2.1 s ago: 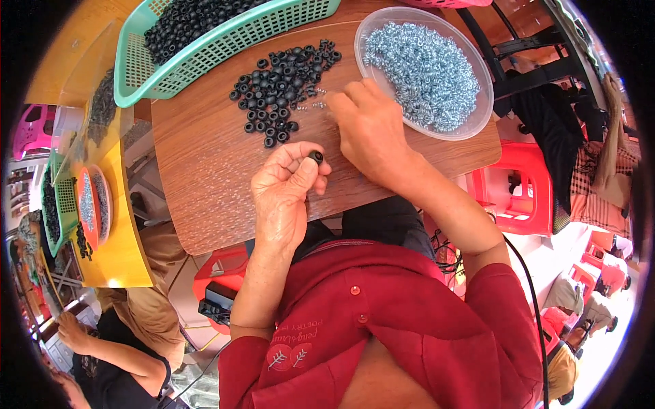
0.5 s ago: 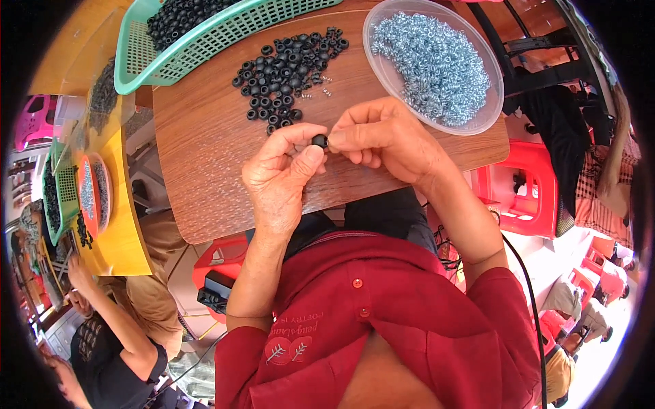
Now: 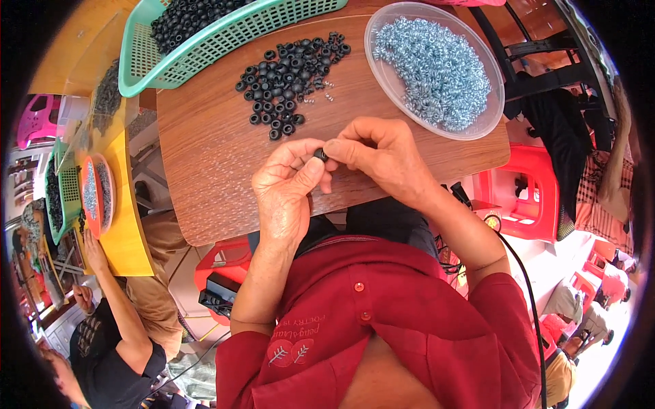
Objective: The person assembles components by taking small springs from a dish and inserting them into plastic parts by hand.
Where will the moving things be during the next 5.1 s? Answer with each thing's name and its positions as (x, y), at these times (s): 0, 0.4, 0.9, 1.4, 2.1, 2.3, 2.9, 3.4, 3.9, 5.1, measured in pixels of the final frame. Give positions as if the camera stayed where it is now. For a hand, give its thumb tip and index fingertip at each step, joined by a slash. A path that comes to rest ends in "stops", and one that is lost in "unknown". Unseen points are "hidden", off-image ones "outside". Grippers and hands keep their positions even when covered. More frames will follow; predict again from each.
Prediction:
black round plastic housing: (320, 154) (313, 150) (314, 149) (313, 148) (321, 144) (324, 145) (341, 147) (347, 148) (353, 152) hidden
small black plastic plunger: hidden hidden hidden hidden (330, 135) (332, 137) (356, 135) (359, 146) hidden hidden
left hand: (319, 160)/(320, 145) (314, 158)/(314, 143) (312, 155)/(312, 139) (309, 152)/(312, 141) (317, 150)/(318, 136) (321, 151)/(322, 137) (339, 152)/(339, 138) (347, 153)/(345, 137) (350, 158)/(351, 143) (351, 146)/(353, 143)
right hand: (332, 151)/(338, 159) (341, 122)/(337, 111) (328, 95)/(322, 87) (321, 94)/(323, 83) (339, 139)/(327, 131) (341, 142)/(331, 130) (363, 143)/(358, 130) (365, 153)/(360, 144) (369, 159)/(365, 147) (362, 163)/(368, 142)

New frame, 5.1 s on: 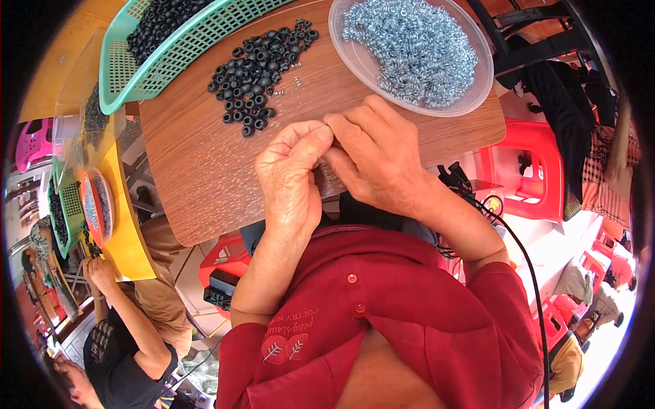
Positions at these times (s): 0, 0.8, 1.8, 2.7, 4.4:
left hand: (317, 134)/(320, 131) (314, 143)/(320, 136) (273, 104)/(265, 86) (263, 54)/(266, 43) (298, 136)/(302, 121)
right hand: (332, 150)/(334, 128) (337, 148)/(333, 132) outside (382, 20)/(373, 11) (321, 123)/(312, 113)

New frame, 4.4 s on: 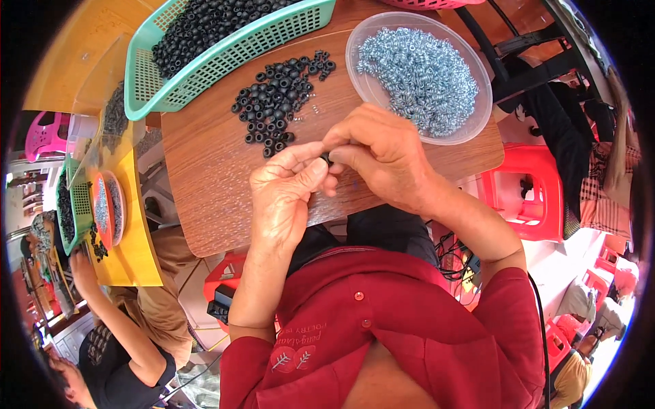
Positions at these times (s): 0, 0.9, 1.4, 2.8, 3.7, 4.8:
black round plastic housing: (326, 158) (299, 165) (312, 167) (310, 158) (337, 207) (375, 251)
small metal spring: (315, 109) (308, 126) hidden hidden hidden hidden
left hand: (319, 162)/(322, 148) (298, 169)/(302, 158) (315, 176)/(308, 155) (308, 165)/(308, 152) (336, 218)/(335, 195) (367, 251)/(370, 235)
right hand: (340, 151)/(334, 142) (323, 131)/(327, 124) (326, 165)/(333, 168) (321, 95)/(322, 89) (357, 208)/(347, 199) (386, 250)/(381, 252)

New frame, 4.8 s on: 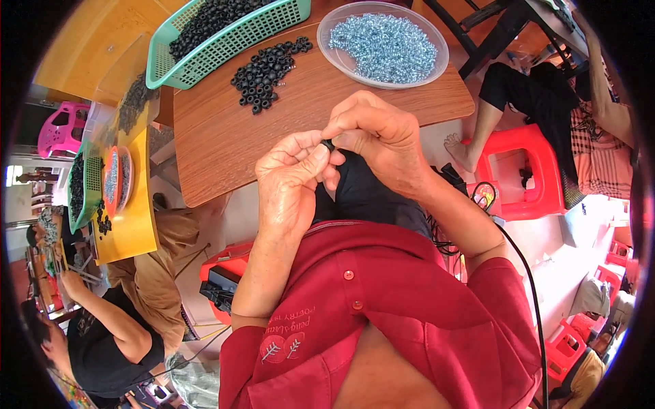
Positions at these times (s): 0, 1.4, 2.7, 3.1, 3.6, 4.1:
black round plastic housing: (327, 145) (341, 138) outside hidden hidden hidden
black round plastic housing: hidden hidden hidden hidden (283, 48) (298, 73)
left hand: (321, 146)/(325, 138) (318, 134)/(337, 135) (300, 45)/(301, 34) (301, 51)/(302, 50) (276, 43)/(282, 42) (289, 73)/(289, 68)
right hand: (337, 142)/(328, 136) (344, 150)/(345, 122) outside outside outside (303, 79)/(294, 65)

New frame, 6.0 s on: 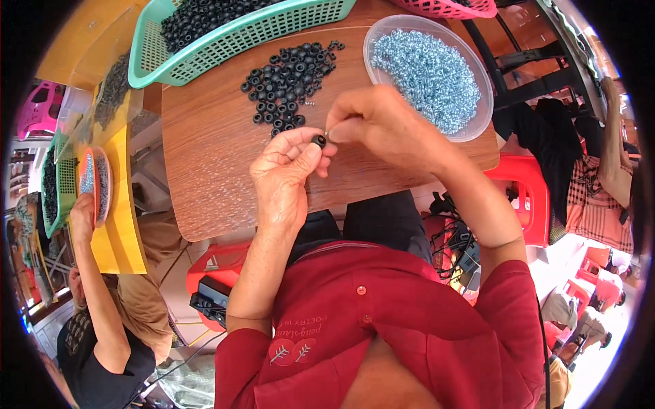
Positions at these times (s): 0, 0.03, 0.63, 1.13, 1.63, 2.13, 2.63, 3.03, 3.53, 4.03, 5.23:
black round plastic housing: (318, 141) (320, 141) (326, 141) (326, 140) (324, 136) (329, 138) (340, 141) (348, 144) (354, 150) (353, 146) (360, 141)
left hand: (319, 146)/(320, 134) (321, 145)/(320, 133) (326, 144)/(327, 131) (321, 142)/(325, 134) (320, 139)/(324, 131) (325, 141)/(329, 132) (339, 146)/(339, 133) (350, 149)/(348, 133) (354, 159)/(346, 141) (353, 151)/(352, 138) (352, 141)/(356, 135)
right hand: (345, 122)/(344, 120) (344, 129)/(343, 129) (334, 136)/(351, 140) (342, 61)/(341, 61) (341, 65)/(333, 62) (354, 101)/(349, 97) (357, 136)/(352, 136) (366, 142)/(361, 139) (371, 150)/(369, 143) (366, 150)/(367, 143) (368, 157)/(372, 141)

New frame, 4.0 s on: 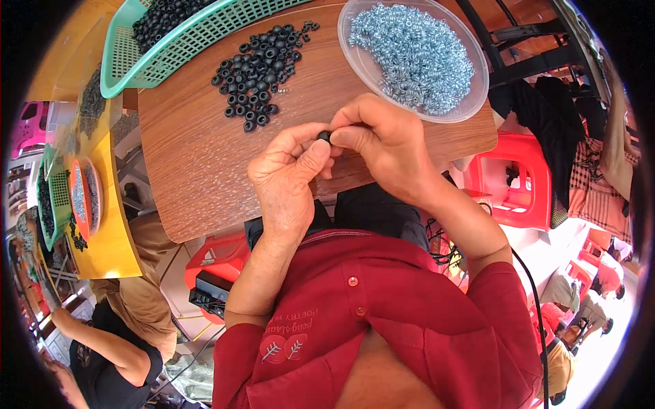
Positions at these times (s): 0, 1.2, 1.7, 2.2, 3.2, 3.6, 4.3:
black round plastic housing: (324, 136) (334, 129) (339, 128) (389, 31) hidden hidden hidden
black round plastic housing: hidden hidden hidden hidden hidden (321, 55) (293, 131)
left hand: (324, 141)/(324, 127) (324, 129)/(329, 122) (327, 132)/(337, 128) (297, 56)/(296, 46) (298, 58)/(308, 44) (308, 63)/(314, 54) (295, 137)/(286, 114)
right hand: (339, 139)/(340, 131) (344, 145)/(345, 129) (347, 137)/(352, 125) (391, 47)/(400, 30) (408, 2)/outside (393, 44)/(388, 35) (318, 135)/(307, 121)

